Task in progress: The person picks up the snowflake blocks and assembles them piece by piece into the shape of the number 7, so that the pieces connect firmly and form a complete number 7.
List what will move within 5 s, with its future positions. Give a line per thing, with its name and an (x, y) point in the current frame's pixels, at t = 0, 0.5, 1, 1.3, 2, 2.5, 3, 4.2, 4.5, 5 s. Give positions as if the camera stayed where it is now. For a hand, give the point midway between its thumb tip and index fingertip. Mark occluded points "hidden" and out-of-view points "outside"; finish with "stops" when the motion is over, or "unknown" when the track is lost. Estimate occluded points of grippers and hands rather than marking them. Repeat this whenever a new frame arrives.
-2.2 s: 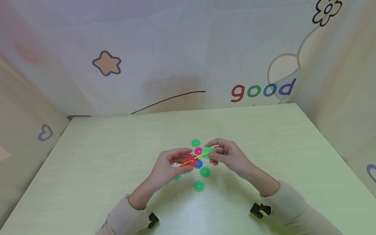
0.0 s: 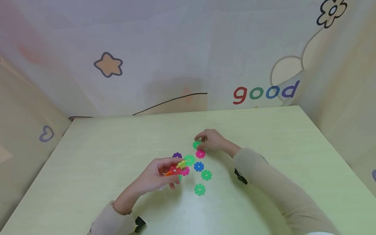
multicolored snowflake block assembly: (177, 168) (177, 167) (179, 167) (179, 165) (179, 165) (181, 166) (182, 168) (185, 166) stops
green snowflake block: (197, 145) (199, 145) (201, 146) (204, 147) (207, 152) (208, 157) (206, 158) (204, 160) stops
right hand: (197, 142) (200, 142) (203, 144) (205, 145) (207, 149) (209, 154) (207, 155) (205, 160) stops

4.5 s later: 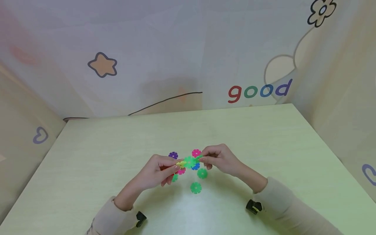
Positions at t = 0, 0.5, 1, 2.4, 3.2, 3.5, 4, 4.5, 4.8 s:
multicolored snowflake block assembly: (180, 164) (181, 165) (181, 166) (178, 169) (178, 175) stops
green snowflake block: (199, 158) (199, 159) (198, 160) (198, 156) (196, 159) (192, 157) (189, 155) (186, 153) (184, 153)
left hand: (185, 166) (185, 167) (185, 167) (184, 153) (188, 159) (188, 158) (187, 159) (186, 159) (185, 156)
right hand: (201, 158) (201, 160) (201, 161) (199, 155) (199, 154) (195, 152) (191, 149) stops

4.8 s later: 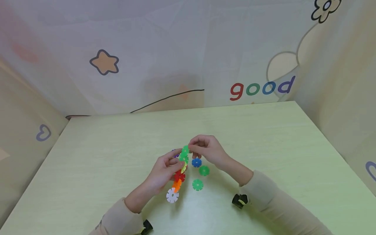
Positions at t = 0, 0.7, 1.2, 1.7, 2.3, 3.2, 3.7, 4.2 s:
green snowflake block: (204, 170) (204, 170) (205, 169) (203, 157) (196, 151) (193, 153) stops
right hand: (191, 145) (204, 167) (205, 167) (203, 157) (198, 151) (194, 153) stops

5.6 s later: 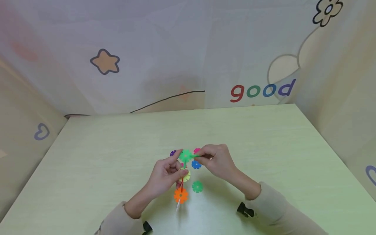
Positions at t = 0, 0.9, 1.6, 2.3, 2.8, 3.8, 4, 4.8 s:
multicolored snowflake block assembly: (184, 178) (184, 179) (184, 177) (179, 174) (179, 179) (173, 176) stops
green snowflake block: (186, 155) (185, 157) (186, 155) (184, 156) (182, 159) (174, 156) stops
green snowflake block: (194, 156) (194, 158) (194, 156) (192, 157) (189, 160) (183, 156) stops
left hand: (188, 157) (188, 158) (189, 157) (185, 156) (183, 159) (176, 157) stops
right hand: (196, 156) (195, 158) (196, 157) (194, 158) (192, 160) (201, 150) (203, 147) (200, 150)

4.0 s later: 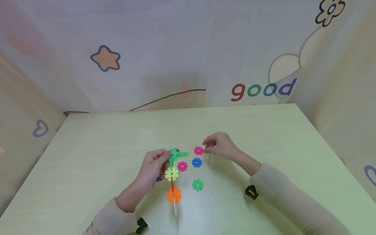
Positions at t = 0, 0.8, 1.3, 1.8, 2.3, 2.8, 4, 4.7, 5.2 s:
pink snowflake block: (199, 151) (199, 151) (201, 146) (205, 148) (204, 152) (199, 154) (195, 154) (186, 152) (186, 153)
right hand: (204, 146) (200, 149) (201, 147) (205, 148) (204, 150) (199, 151) (195, 153) (199, 153) (198, 159)

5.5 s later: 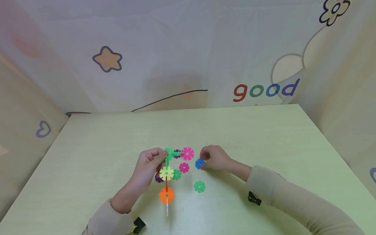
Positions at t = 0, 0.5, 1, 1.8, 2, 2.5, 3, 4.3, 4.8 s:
green snowflake block: (177, 154) (178, 154) (179, 154) (181, 156) (183, 156) (182, 156) (182, 157) (173, 153) (169, 151)
pink snowflake block: (187, 153) (188, 154) (189, 154) (192, 156) (193, 156) (192, 157) (192, 157) (183, 152) (179, 150)
blue snowflake block: (200, 164) (205, 160) (208, 155) (206, 155) (205, 155) (203, 156) (204, 157) (193, 152) (189, 150)
right hand: (202, 161) (206, 159) (208, 156) (205, 156) (204, 156) (203, 157) (203, 157) (205, 165) (200, 181)

